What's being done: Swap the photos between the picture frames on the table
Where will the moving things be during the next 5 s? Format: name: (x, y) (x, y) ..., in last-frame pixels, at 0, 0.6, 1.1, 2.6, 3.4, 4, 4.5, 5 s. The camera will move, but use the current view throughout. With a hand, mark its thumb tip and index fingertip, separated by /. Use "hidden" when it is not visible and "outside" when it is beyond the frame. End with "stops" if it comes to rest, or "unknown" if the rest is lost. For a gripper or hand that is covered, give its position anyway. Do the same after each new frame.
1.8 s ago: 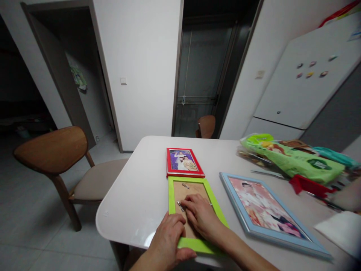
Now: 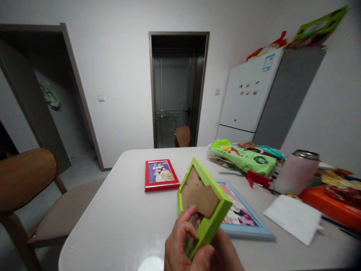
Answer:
green picture frame: (202, 205) (190, 190) (230, 196) (222, 203) stops
red picture frame: (161, 173) (161, 173) (161, 173) (158, 224) (158, 232) (163, 231) (160, 231) (164, 230)
brown backing board with stand: hidden hidden hidden (140, 226) (141, 231) (150, 229) (148, 230) (150, 227)
left hand: (207, 244)/(200, 242) (190, 192)/(183, 179) (209, 203)/(205, 190) (142, 209)/(140, 193) (140, 239)/(141, 215) (139, 239)/(140, 214) (139, 239)/(139, 215) (141, 238)/(141, 211)
right hand: (203, 213)/(190, 207) (190, 207)/(186, 189) (244, 197)/(238, 195) (175, 268)/(166, 254) (169, 229)/(164, 222) (175, 215)/(172, 219) (143, 220)/(144, 226) (156, 200)/(154, 198)

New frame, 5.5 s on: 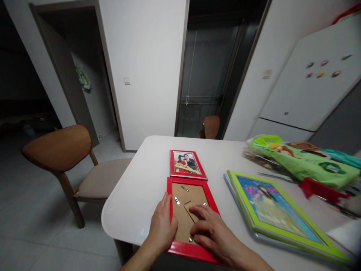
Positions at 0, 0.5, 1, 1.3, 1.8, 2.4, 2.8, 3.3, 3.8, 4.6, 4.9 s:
red picture frame: (192, 215) (194, 216) (196, 217) (197, 216) (202, 215) (200, 217) stops
brown backing board with stand: (192, 214) (195, 216) (157, 208) (148, 209) (142, 211) (142, 211) (142, 211) (142, 211) (142, 211) (142, 211) (144, 213)
purple wedding photo: hidden hidden (196, 215) (196, 215) (199, 206) (170, 210) (171, 212) (172, 190) (207, 214) (198, 215) (198, 215)
left hand: (172, 218)/(171, 195) (175, 214)/(170, 195) (144, 192)/(144, 198) (135, 196)/(135, 197) (224, 225)/(201, 188) (149, 208)/(147, 189) (149, 214)/(151, 195) (173, 212)/(174, 190) (186, 220)/(185, 200) (193, 240)/(192, 218) (151, 245)/(146, 208)
right hand: (198, 240)/(193, 239) (201, 218)/(193, 204) (213, 207)/(213, 195) (217, 210)/(214, 195) (218, 201)/(223, 184) (221, 209)/(217, 200) (211, 208)/(209, 196) (183, 192)/(176, 184) (218, 205)/(210, 190) (211, 204)/(211, 201) (185, 211)/(182, 198)

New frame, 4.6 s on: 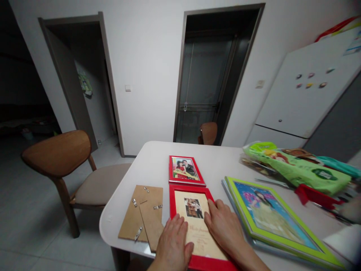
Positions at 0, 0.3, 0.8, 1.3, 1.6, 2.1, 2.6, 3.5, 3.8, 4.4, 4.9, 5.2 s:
red picture frame: (196, 224) (196, 224) (196, 224) (196, 222) (196, 222) (197, 224) (196, 223) (196, 222) (196, 223) (196, 221) (252, 206) (282, 208)
brown backing board with stand: (143, 214) (144, 218) (154, 216) (200, 221) (200, 219) (199, 220) (197, 219) (190, 219) (191, 219) (205, 221) (254, 201) hidden
purple wedding photo: (196, 222) (196, 222) (199, 223) hidden hidden hidden hidden hidden hidden hidden (259, 205) (284, 206)
left hand: (191, 248)/(191, 224) (149, 253)/(144, 214) (147, 247)/(148, 218) (195, 255)/(192, 232) (203, 266)/(195, 231) outside/(193, 234) outside/(191, 241) outside/(189, 249) outside/(190, 248) (200, 250)/(199, 246) (273, 257)/(240, 215) (271, 219)/(261, 221)
right hand: (209, 210)/(210, 207) (184, 217)/(181, 204) (173, 238)/(163, 209) (218, 248)/(208, 227) (215, 225)/(208, 216) (213, 225)/(208, 217) (211, 261)/(198, 249) (179, 210)/(179, 216) (187, 193)/(188, 197) (223, 199)/(219, 195) (273, 207)/(267, 193) (301, 200)/(292, 189)

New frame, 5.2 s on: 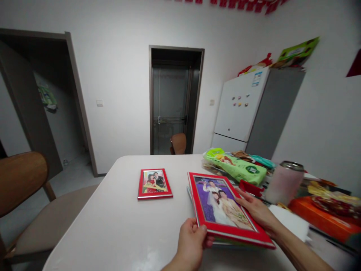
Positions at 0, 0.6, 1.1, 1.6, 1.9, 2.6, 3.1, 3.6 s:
red picture frame: (155, 183) (155, 183) (157, 224) (138, 218) (144, 229) (147, 234) (151, 235) (151, 234)
brown backing board with stand: hidden hidden hidden (144, 219) (147, 226) (150, 232) (153, 233) (154, 233)
photo of couple in red dress and dark suit: (155, 182) (155, 181) (157, 223) hidden hidden hidden hidden hidden
left hand: (209, 218)/(206, 222) (167, 205)/(162, 190) outside/(165, 263) (127, 227)/(125, 210) (119, 260)/(120, 240) outside/(138, 250) outside/(136, 257) outside/(137, 259)
right hand: (233, 195)/(229, 187) (208, 205)/(203, 198) (180, 231)/(178, 217) (160, 230)/(158, 214) (153, 249)/(150, 237) (145, 251)/(140, 254) (164, 220)/(160, 223) (140, 215)/(140, 218)

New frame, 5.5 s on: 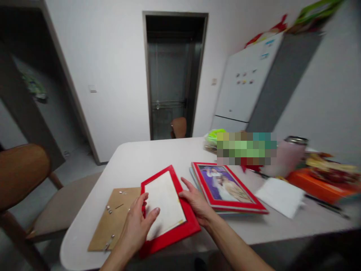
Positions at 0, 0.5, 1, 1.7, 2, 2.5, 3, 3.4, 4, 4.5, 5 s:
red picture frame: (165, 207) (174, 203) (171, 209) (164, 211) stops
brown backing board with stand: (117, 218) (117, 218) (117, 218) (117, 218) (117, 218) (117, 218) (117, 218) (121, 220) (153, 211) (165, 205) (167, 207)
photo of couple in red dress and dark suit: (164, 204) (152, 206) (142, 208) (136, 198) (156, 203) (171, 205) (168, 206) (166, 207) (169, 192) hidden hidden
right hand: (180, 193)/(181, 179) (180, 189)/(179, 178) (188, 203)/(185, 195) (143, 192)/(140, 188) (166, 196)/(164, 191) (179, 191)/(174, 186) (175, 193)/(175, 189) (145, 215)/(145, 203) (167, 227)/(159, 211) (177, 218)/(172, 206) (179, 199)/(175, 198)

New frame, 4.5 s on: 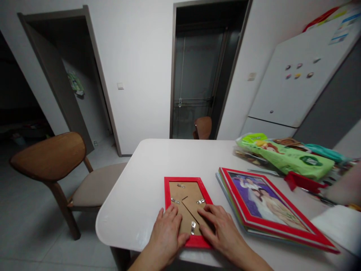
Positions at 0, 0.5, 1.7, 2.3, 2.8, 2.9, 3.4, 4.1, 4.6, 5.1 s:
red picture frame: (264, 200) (264, 200) (264, 200) (264, 200) (264, 200) (264, 200) (264, 200) (264, 200) (222, 200) (183, 174)
red picture frame: (188, 209) (189, 211) (189, 212) (189, 211) (188, 213) (188, 211) (190, 184) (276, 198) (221, 175) (182, 157)
brown backing board with stand: (188, 208) (190, 210) (190, 209) (190, 210) (190, 212) (189, 210) (183, 178) hidden hidden hidden
photo of couple in red dress and dark suit: hidden hidden hidden hidden hidden hidden hidden (274, 195) (220, 174) (182, 156)
left hand: (189, 237)/(184, 216) (194, 254)/(187, 224) (191, 258)/(186, 233) (190, 258)/(184, 226) (194, 263)/(185, 225) (194, 262)/(186, 226) (184, 219)/(184, 222) (263, 214)/(249, 195) (215, 185)/(208, 180) unknown
right hand: (203, 224)/(197, 211) (205, 205)/(200, 203) (192, 232)/(190, 237) (173, 200)/(172, 206) (181, 183)/(182, 186) (181, 182)/(182, 185) (200, 198)/(189, 200) (283, 189)/(282, 194) (237, 182)/(229, 183) (197, 157)/(199, 154)

